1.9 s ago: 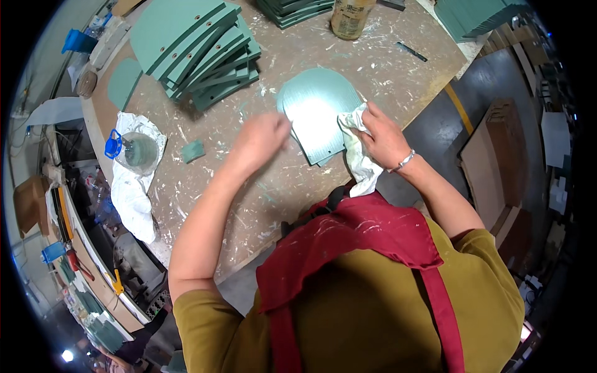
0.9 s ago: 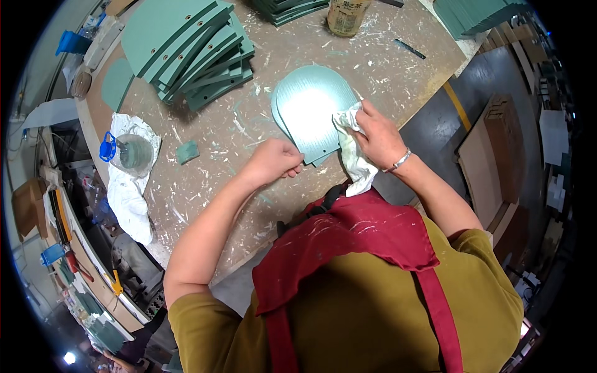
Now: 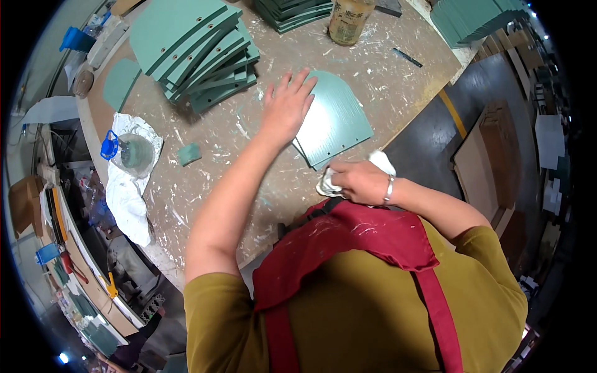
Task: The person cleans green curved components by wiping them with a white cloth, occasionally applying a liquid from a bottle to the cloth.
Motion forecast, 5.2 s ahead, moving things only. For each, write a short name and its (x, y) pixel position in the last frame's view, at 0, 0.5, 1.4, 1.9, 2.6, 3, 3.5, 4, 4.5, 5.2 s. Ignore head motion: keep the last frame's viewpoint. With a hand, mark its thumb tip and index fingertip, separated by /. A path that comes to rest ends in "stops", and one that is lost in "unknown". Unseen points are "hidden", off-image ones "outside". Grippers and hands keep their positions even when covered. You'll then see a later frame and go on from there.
white wiping cloth: (354, 173) (361, 162) (377, 135) (381, 96) (369, 82) stops
green arched panel: (327, 118) (327, 118) (324, 114) (309, 125) (293, 174) (231, 220) (219, 206) stops
clear bottle top with blue cap: (128, 152) (128, 152) (128, 152) (128, 152) (128, 152) (128, 152) (128, 152) (124, 155) (108, 136) (93, 142)
left hand: (310, 98)/(313, 79) (309, 100)/(313, 80) (296, 150)/(274, 137) (286, 166)/(267, 150) (263, 212)/(255, 200) (192, 230)/(201, 221) (143, 212)/(140, 205) (107, 146)/(100, 138) (91, 131)/(83, 128) (157, 164)/(154, 158)
right hand: (340, 179)/(336, 175) (359, 150)/(356, 147) (358, 113)/(363, 109) (364, 71)/(365, 65) (307, 158)/(292, 147) (241, 183)/(237, 179) (224, 132)/(219, 127) (196, 155)/(182, 141) (194, 127)/(185, 142) (184, 139)/(178, 144)

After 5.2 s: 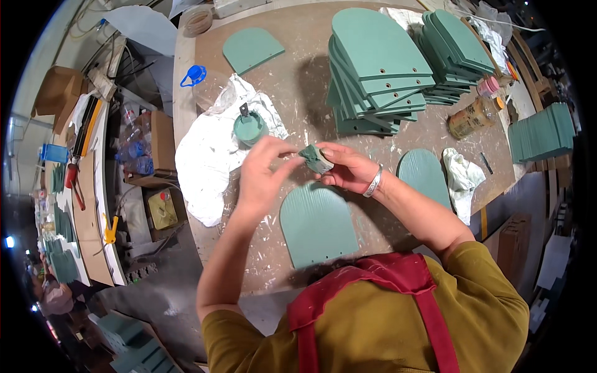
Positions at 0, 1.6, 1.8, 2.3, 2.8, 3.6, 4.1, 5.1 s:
small green putty scraper: (315, 159) (323, 152) (309, 131) (286, 119) (259, 118) (274, 112) (263, 112) (269, 129)
left hand: (295, 159)/(292, 150) (191, 122)/(183, 122) (244, 102)/(238, 95) (235, 102)/(231, 102) (230, 87)/(229, 91) (225, 87)/(227, 88) (228, 88)/(229, 90) (239, 103)/(234, 99)
right hand: (326, 150)/(309, 149) (326, 147)/(320, 145) (310, 140)/(309, 126) (296, 132)/(291, 111) (273, 119)/(256, 111) (279, 110)/(272, 110) (273, 116)/(263, 104) (274, 120)/(276, 131)

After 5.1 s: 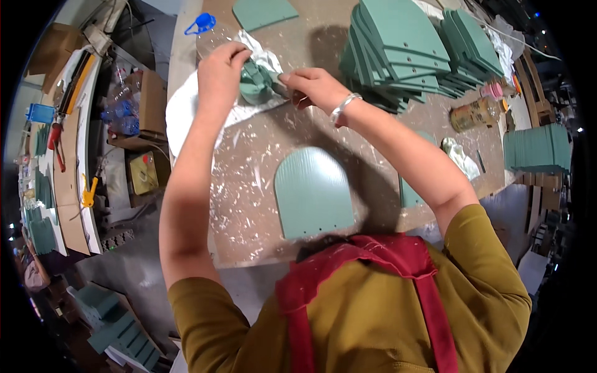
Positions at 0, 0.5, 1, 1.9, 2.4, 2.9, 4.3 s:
green arched panel: (312, 193) (312, 193) (313, 188) (279, 186) (282, 186) (285, 189) (293, 194)
small green putty scraper: (277, 87) (372, 163) (363, 197) (347, 145) (344, 142) (345, 149) (351, 162)
left hand: (249, 55)/(244, 51) (249, 197)/(249, 192) (297, 223)/(273, 201) (244, 197)/(241, 185) (246, 197)/(242, 183) (247, 198)/(244, 184) (255, 199)/(252, 184)
right hand: (283, 77)/(282, 90) (383, 161)/(367, 160) (373, 194)/(359, 195) (355, 156)/(353, 135) (349, 153)/(347, 132) (356, 158)/(351, 138) (367, 166)/(352, 150)

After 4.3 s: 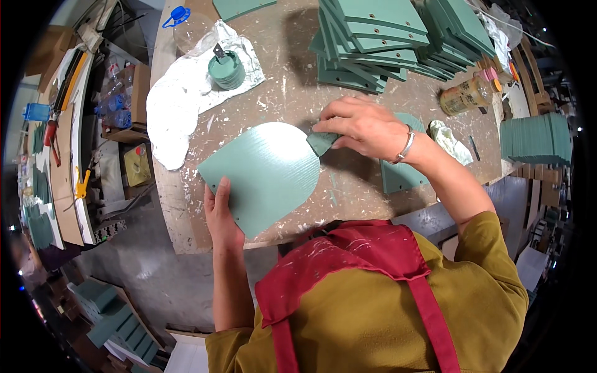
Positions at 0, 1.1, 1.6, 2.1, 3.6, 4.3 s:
green arched panel: (264, 176) (245, 145) (262, 131) (272, 147) (342, 162) (342, 162)
green arched panel with metal inserts: (377, 7) (377, 7) (377, 7) (377, 7) (292, 26) (306, 49)
small green putty scraper: (322, 142) (334, 135) (354, 114) (381, 117) (411, 96) (411, 109)
left hand: (224, 181)/(223, 167) (228, 183)/(222, 159) (244, 171)/(239, 146) (258, 178)/(250, 155) (257, 74)/(265, 63) (278, 112)/(275, 90)
right hand: (339, 146)/(322, 129) (343, 149)/(339, 123) (361, 133)/(361, 103) (385, 133)/(388, 107) (406, 120)/(425, 91) (406, 128)/(430, 105)

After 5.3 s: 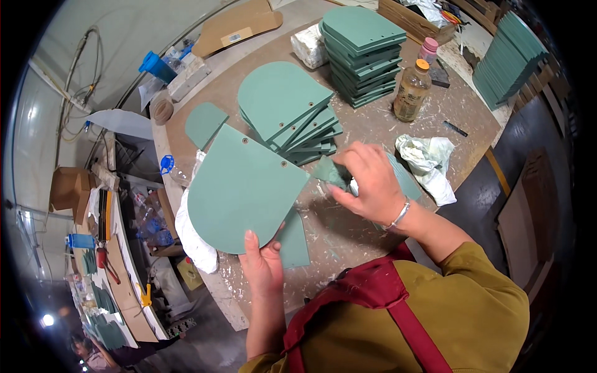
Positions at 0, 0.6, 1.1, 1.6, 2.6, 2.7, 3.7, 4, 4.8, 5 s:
green arched panel with metal inserts: (243, 189) (245, 194) (247, 198) (248, 199) (254, 204) (253, 204) (257, 207) (257, 207) (196, 81) (246, 77)
small green putty scraper: (328, 172) (320, 208) (320, 197) (319, 212) (327, 193) (331, 186) (323, 206) (334, 211) (358, 206) (361, 206)
left hand: (245, 231)/(247, 214) (249, 237)/(248, 218) (249, 238)/(250, 221) (249, 238)/(252, 221) (258, 242)/(258, 225) (258, 241)/(258, 226) (263, 244)/(262, 227) (269, 246)/(263, 230) (153, 96)/(166, 91) (198, 66)/(208, 68)
right hand: (333, 192)/(337, 165) (326, 217)/(331, 194) (326, 215)/(333, 193) (324, 225)/(328, 201) (335, 205)/(340, 182) (336, 198)/(341, 176) (333, 221)/(334, 199) (340, 225)/(340, 202) (360, 220)/(360, 197) (363, 220)/(362, 197)

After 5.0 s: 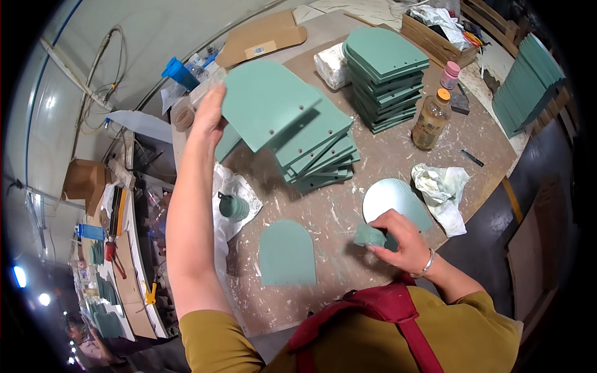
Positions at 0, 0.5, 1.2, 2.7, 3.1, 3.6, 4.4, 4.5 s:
white wiping cloth: (441, 193) (441, 193) (441, 193) (433, 190) (440, 181) (440, 181) (418, 181) (424, 183)
green arched panel: (396, 209) (396, 209) (396, 209) (396, 209) (396, 209) (392, 215) (389, 223) (389, 223)
green arched panel with metal inserts: (267, 101) (291, 115) stops
small green putty scraper: (370, 236) (358, 237) (328, 223) (259, 202) stops
left hand: (219, 84)/(229, 85) (244, 89)/(241, 84) (220, 282)/(222, 278) (314, 257)/(316, 253) (344, 232)/(336, 222) (373, 221)/(353, 210) (373, 234)/(367, 218) (373, 233)/(366, 218)
right hand: (371, 249)/(373, 228) (361, 249)/(360, 228) (334, 222)/(328, 221) (436, 191)/(437, 175) (420, 209)/(421, 190) (422, 211)/(416, 193) (394, 180)/(385, 174) (399, 181)/(392, 174)

